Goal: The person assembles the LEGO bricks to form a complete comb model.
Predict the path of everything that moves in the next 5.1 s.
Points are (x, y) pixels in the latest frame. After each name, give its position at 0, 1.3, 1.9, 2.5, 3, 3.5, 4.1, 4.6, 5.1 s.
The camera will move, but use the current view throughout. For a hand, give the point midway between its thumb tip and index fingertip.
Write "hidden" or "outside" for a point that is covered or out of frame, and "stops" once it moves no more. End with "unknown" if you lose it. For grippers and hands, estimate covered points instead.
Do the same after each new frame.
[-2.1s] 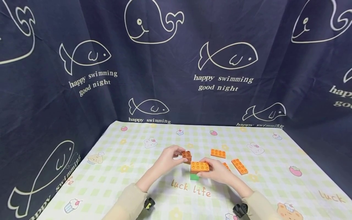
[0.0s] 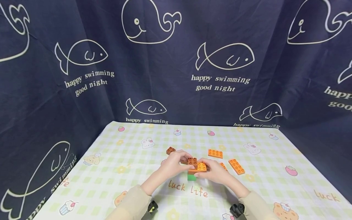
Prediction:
right hand: (198, 170) (197, 170) (197, 170) (197, 170) (197, 170) (199, 170) (207, 167) (214, 160) (219, 162)

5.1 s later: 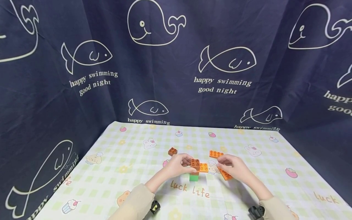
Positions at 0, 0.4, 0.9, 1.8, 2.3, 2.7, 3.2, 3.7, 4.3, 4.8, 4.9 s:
orange flat 2x4 brick: (225, 174) (224, 172) (224, 171) (224, 170) (225, 170) (224, 170) (224, 167) (225, 163) (225, 158) (220, 156) (218, 155)
right hand: (221, 163) (225, 165) (227, 168) (227, 172) (227, 173) (227, 174) (226, 170) (227, 165) (228, 159) (223, 157) (222, 157)

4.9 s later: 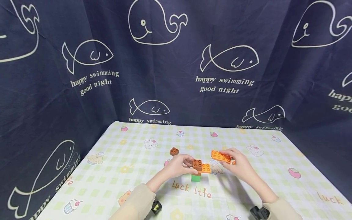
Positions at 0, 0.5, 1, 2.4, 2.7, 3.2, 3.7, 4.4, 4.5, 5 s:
orange flat 2x4 brick: (221, 156) (215, 156) (210, 158) (202, 162) stops
right hand: (224, 157) (218, 157) (212, 158) (203, 162) (204, 163) (204, 164) (204, 164) (205, 164) (207, 163) (216, 160)

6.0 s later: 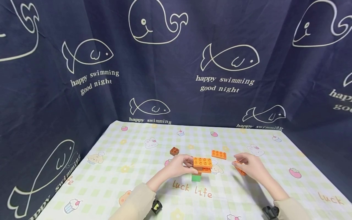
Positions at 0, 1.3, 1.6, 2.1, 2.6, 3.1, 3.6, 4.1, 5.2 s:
orange flat 2x4 brick: (240, 168) (239, 167) (239, 166) (237, 167) (237, 169) (237, 166) (239, 162) (231, 157) (217, 153)
right hand: (237, 161) (243, 167) (244, 168) (242, 170) (241, 172) (241, 170) (242, 165) (236, 159) (219, 154)

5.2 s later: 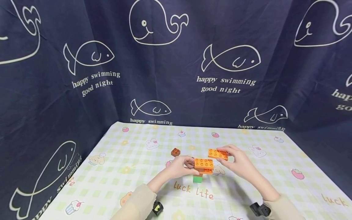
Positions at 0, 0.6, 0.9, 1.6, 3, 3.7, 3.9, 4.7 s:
orange flat 2x4 brick: (218, 154) (210, 157) (208, 158) (207, 159) (224, 159) (231, 166) (232, 168) (232, 175)
right hand: (220, 155) (213, 158) (210, 159) (209, 160) (226, 159) (233, 167) (235, 171) (236, 178)

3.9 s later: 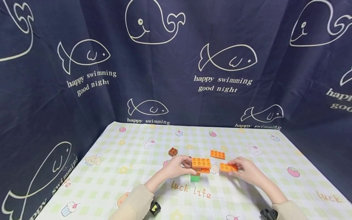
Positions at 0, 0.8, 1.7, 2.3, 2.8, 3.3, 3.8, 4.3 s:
orange flat 2x4 brick: (229, 167) (229, 174) (228, 177) (228, 177) (228, 177) hidden hidden hidden
right hand: (232, 170) (233, 177) (221, 163) (210, 163) (204, 165) stops

